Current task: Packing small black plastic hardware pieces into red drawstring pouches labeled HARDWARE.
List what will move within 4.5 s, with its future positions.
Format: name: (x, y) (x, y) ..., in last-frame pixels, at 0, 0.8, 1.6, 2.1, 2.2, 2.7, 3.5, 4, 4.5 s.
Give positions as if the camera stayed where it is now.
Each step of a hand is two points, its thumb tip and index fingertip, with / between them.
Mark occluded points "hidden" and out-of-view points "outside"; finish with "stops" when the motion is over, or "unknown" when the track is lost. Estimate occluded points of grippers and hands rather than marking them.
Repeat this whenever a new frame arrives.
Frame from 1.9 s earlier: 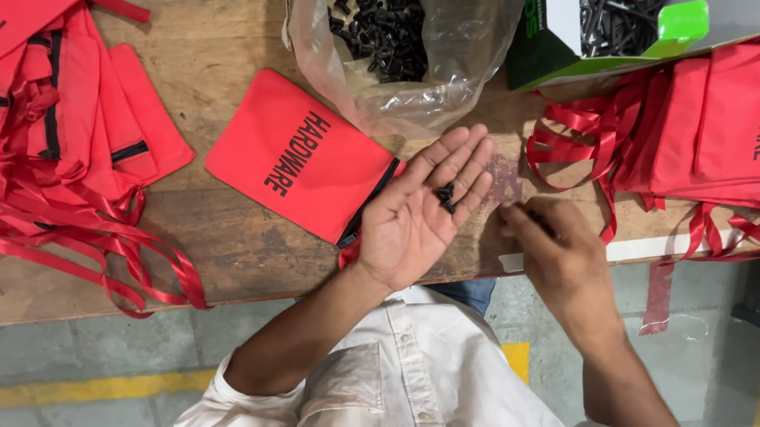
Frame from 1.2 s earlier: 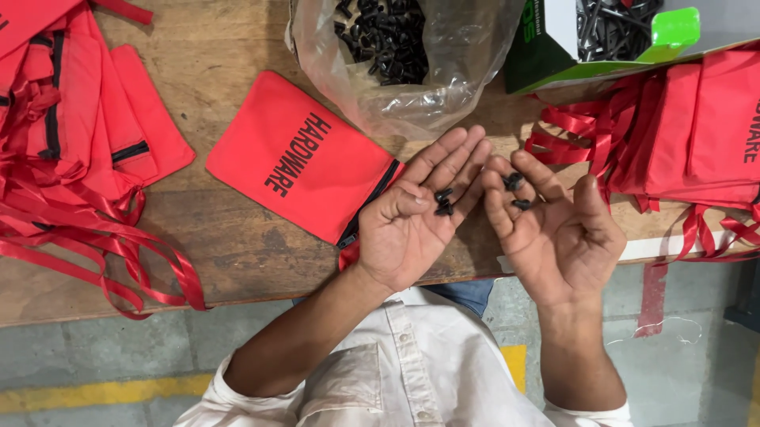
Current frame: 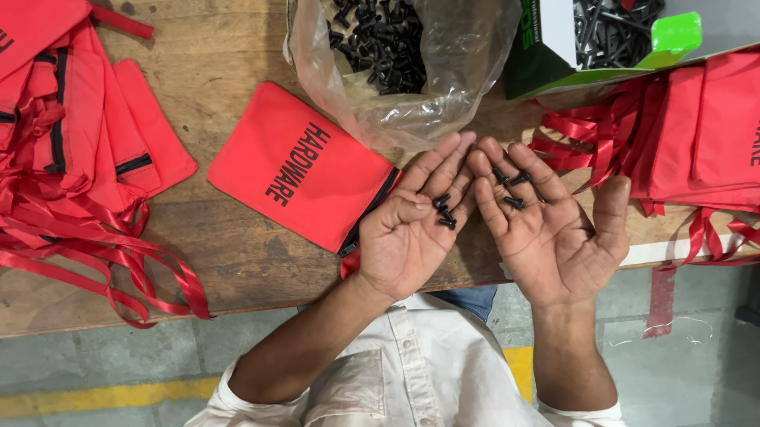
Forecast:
handful of small black hardware pieces: (444, 211) (446, 213) (454, 206) (473, 225) (460, 225) (409, 233) hidden hidden hidden
left hand: (421, 204)/(455, 137) (403, 217)/(457, 135) (418, 167)/(470, 135) (457, 238)/(480, 193) (414, 237)/(416, 196) (349, 223)/(343, 213) (317, 210)/(308, 197) (282, 203)/(268, 186) (285, 206)/(276, 192)
right hand: (628, 180)/(519, 146) (640, 191)/(524, 149) (631, 234)/(587, 157) (519, 195)/(469, 178) (524, 195)/(459, 187) (462, 186)/(383, 198) (446, 125)/(305, 141) (591, 66)/(570, 44) outside

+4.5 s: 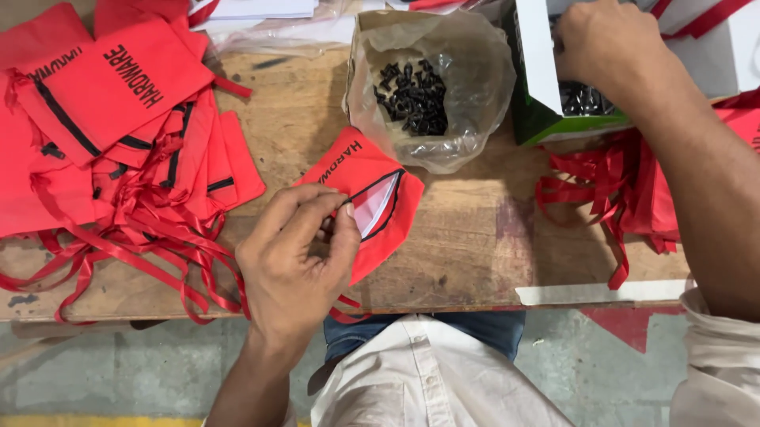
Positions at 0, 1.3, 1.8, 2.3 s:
red HARDWARE pouch: (359, 196) (348, 210) (363, 200) (366, 203)
left hand: (345, 208)/(340, 196) (344, 224)/(343, 212) (373, 277)/(360, 219) (388, 288)/(373, 207)
right hand: (551, 59)/(569, 41) (416, 237)/(398, 222) (391, 281)/(382, 260) (445, 226)/(440, 209)

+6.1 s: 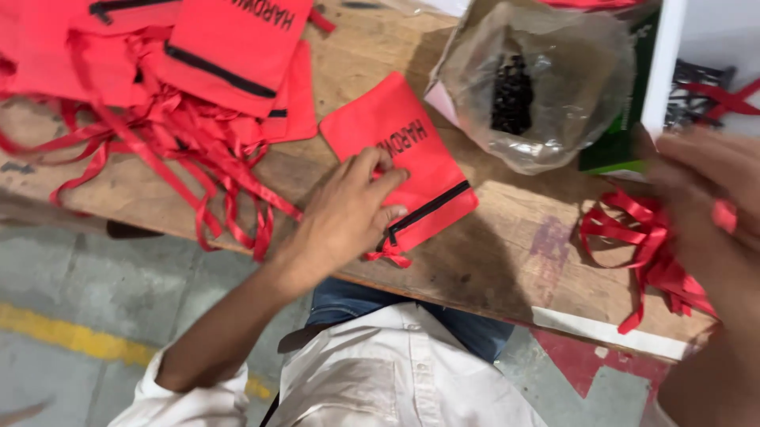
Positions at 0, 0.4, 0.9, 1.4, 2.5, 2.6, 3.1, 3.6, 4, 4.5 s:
red HARDWARE pouch: (399, 160) (417, 178) (420, 179) (413, 170) stops
handful of small black hardware pieces: hidden hidden hidden (555, 145) (500, 234) (498, 234) stops
left hand: (401, 212)/(405, 173) (428, 224)/(426, 196) (427, 224)/(430, 201) (465, 208)/(500, 217) (476, 197)/(524, 190) (474, 196)/(521, 191) stops
right hand: (616, 152)/(614, 112) (476, 106)/(468, 84) (496, 95)/(496, 68) (560, 168)/(555, 127) (628, 241)/(574, 214) (593, 254)/(566, 221) (558, 259)/(546, 229) (660, 234)/(644, 201) (636, 198)/(641, 156) (524, 280)/(513, 249)

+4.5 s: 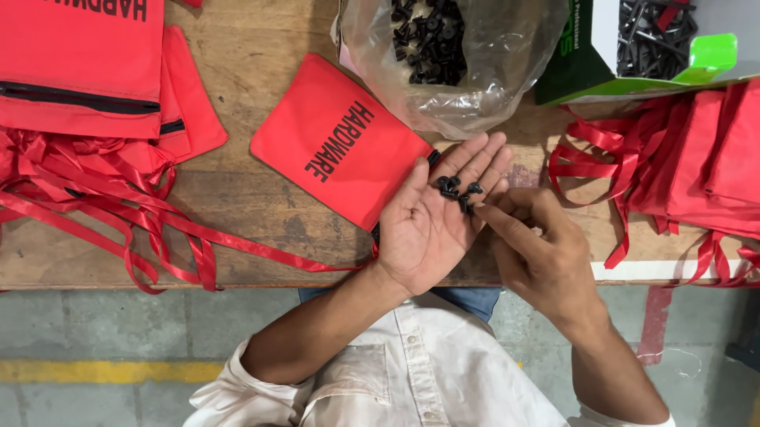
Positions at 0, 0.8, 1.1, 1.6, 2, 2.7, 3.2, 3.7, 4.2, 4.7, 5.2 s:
red HARDWARE pouch: (342, 142) (342, 142) (342, 142) (342, 142) (342, 142) (342, 142) (346, 142) (353, 142) (362, 156) (369, 155) (396, 156)
handful of small black hardware pieces: (458, 193) (455, 191) (449, 191) (466, 195) (506, 207) (484, 200) (476, 209) (454, 220) (421, 194) hidden hidden
left hand: (421, 157)/(483, 134) (423, 156)/(490, 135) (427, 157)/(491, 135) (438, 160)/(494, 133) (479, 191)/(535, 146) (414, 208)/(398, 165) (387, 192)/(377, 187) (389, 190)/(376, 188) (402, 210)/(391, 205) (360, 181)/(348, 176) (399, 185)/(390, 180)
right hand: (504, 231)/(484, 202) (485, 217)/(463, 184) (483, 216)/(463, 183) (560, 213)/(568, 172) (537, 189)/(509, 167) (587, 177)/(477, 152) (596, 187)/(476, 155) (551, 183)/(439, 173) (513, 136)/(397, 144) (435, 233)/(373, 176) outside

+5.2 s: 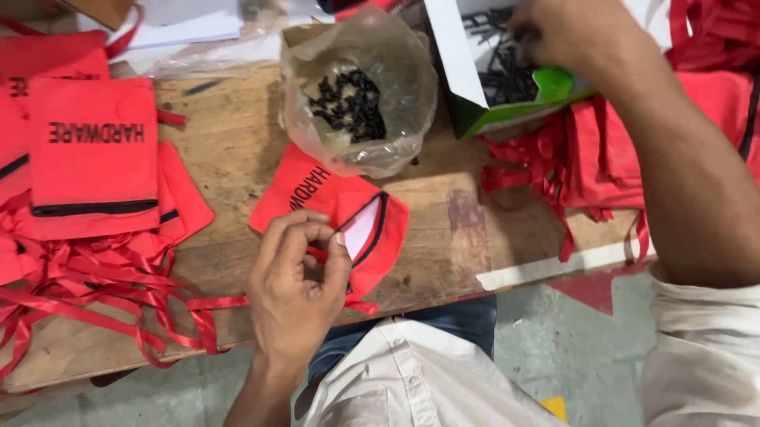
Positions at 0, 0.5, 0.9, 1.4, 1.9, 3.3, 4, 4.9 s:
red HARDWARE pouch: (332, 216) (308, 218) (308, 222) (309, 215) (318, 210) (355, 210) outside hidden
left hand: (337, 237)/(327, 235) (316, 238)/(306, 236) (317, 233)/(307, 229) (343, 265)/(336, 223) (355, 287)/(341, 219) (380, 293)/(330, 214) (378, 280)/(372, 250) (320, 257)/(316, 234)
right hand: (522, 45)/(511, 21) (550, 17)/(549, 15) (362, 234)/(340, 221) (368, 288)/(353, 267) (373, 292)/(356, 266) (414, 231)/(413, 205) outside unknown

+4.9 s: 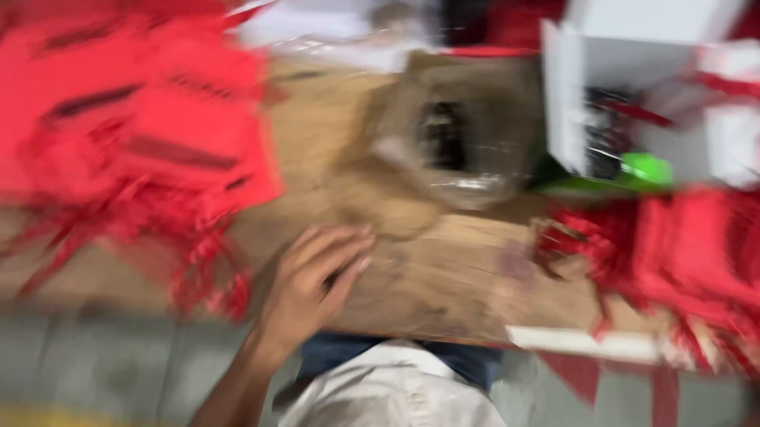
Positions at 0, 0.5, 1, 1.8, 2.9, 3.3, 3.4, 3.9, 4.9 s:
red HARDWARE pouch: hidden (91, 116) outside (366, 223) (360, 242) (368, 217) (366, 223) (357, 222) (340, 227)
handful of small black hardware pieces: hidden hidden hidden hidden hidden hidden (444, 104) (448, 93) (402, 275)
left hand: (359, 260)/(362, 239) (95, 153)/(82, 124) outside (421, 294)/(413, 275) (410, 293)/(410, 281) (411, 280)/(409, 267) (412, 282)/(409, 271) (404, 279)/(401, 268) (387, 252)/(422, 247)

